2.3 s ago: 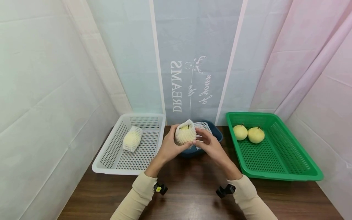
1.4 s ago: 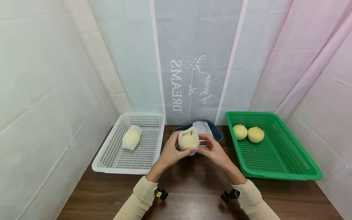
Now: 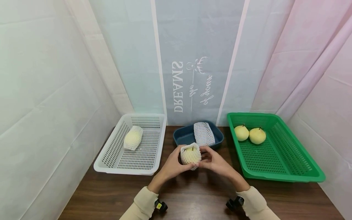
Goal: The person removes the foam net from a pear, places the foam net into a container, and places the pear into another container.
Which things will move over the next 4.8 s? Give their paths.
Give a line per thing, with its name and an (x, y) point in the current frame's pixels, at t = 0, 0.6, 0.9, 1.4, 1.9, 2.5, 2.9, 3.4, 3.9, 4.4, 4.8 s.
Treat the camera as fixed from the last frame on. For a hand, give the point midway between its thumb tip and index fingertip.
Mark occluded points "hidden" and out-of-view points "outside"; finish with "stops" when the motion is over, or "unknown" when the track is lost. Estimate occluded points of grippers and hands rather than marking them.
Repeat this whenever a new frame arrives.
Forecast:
yellow pear: (191, 155) (192, 161) (192, 164) (193, 165) (192, 166) stops
white foam net: (191, 158) (192, 163) (192, 166) (193, 168) (192, 169) (192, 169) (192, 170) (192, 170) (191, 170) stops
left hand: (195, 156) (197, 162) (197, 166) (198, 167) stops
right hand: (199, 157) (199, 163) (200, 166) (199, 168) (198, 169) (200, 160) (198, 155) (193, 161) (194, 164) (193, 166) (194, 170)

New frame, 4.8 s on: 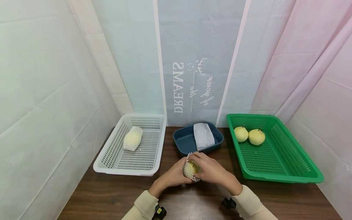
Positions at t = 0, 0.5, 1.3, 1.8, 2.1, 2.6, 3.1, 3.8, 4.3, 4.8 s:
yellow pear: (192, 169) (192, 169) (191, 170) (191, 170) (191, 169) (191, 168) (193, 166) (195, 163) (196, 161) (197, 160)
right hand: (194, 170) (194, 171) (194, 173) (193, 172) (193, 171) (194, 170) (195, 167) (197, 165) stops

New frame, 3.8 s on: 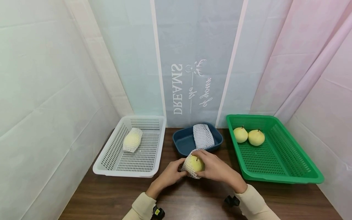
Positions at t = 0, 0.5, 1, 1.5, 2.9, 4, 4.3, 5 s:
yellow pear: (195, 164) (196, 162) (196, 161) (197, 160) (197, 155) (202, 148) (204, 146) (212, 141)
white foam net: (189, 168) (189, 168) (189, 167) (189, 166) (189, 165) (190, 160) (190, 158) (189, 153)
left hand: (192, 168) (192, 167) (191, 167) (191, 167) (192, 165) (190, 162) (189, 162) (188, 159)
right hand: (196, 166) (197, 165) (197, 163) (198, 163) (199, 157) (204, 150) (206, 148) (214, 142)

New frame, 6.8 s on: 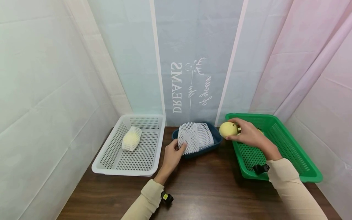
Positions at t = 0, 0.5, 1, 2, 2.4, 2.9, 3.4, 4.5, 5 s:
yellow pear: (228, 130) (231, 129) (235, 129) (241, 131) (242, 133) (242, 135) (243, 136) (243, 143) (244, 145)
left hand: (187, 146) (188, 142) (189, 138) (191, 136) (190, 136) (190, 135) (188, 134) (198, 142) (199, 143)
right hand: (230, 130) (233, 129) (237, 129) (244, 130) (245, 132) (245, 134) (245, 136) (245, 142) (246, 146)

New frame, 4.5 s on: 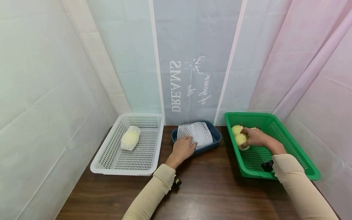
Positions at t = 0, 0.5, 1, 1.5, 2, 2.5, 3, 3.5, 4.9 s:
left hand: (197, 141) (198, 142) (199, 142) (199, 142) (198, 142) (198, 143) (198, 139) (195, 134) (185, 127)
right hand: (244, 141) (245, 144) (244, 145) (245, 145) (244, 139) (242, 136) (241, 135) (236, 134) (203, 138)

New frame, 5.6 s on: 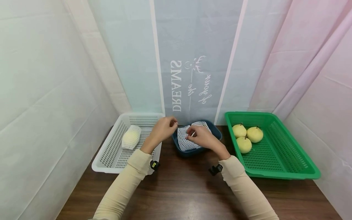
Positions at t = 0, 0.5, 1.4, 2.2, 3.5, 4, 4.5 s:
pear wrapped in white foam net: (131, 137) (131, 137) (131, 137) (131, 137) (131, 137) (136, 140) (138, 136)
left hand: (180, 124) (173, 123) (163, 124) (156, 123) (144, 126) (141, 125) (137, 129)
right hand: (189, 137) (184, 136) (170, 139) (165, 142) (161, 143) stops

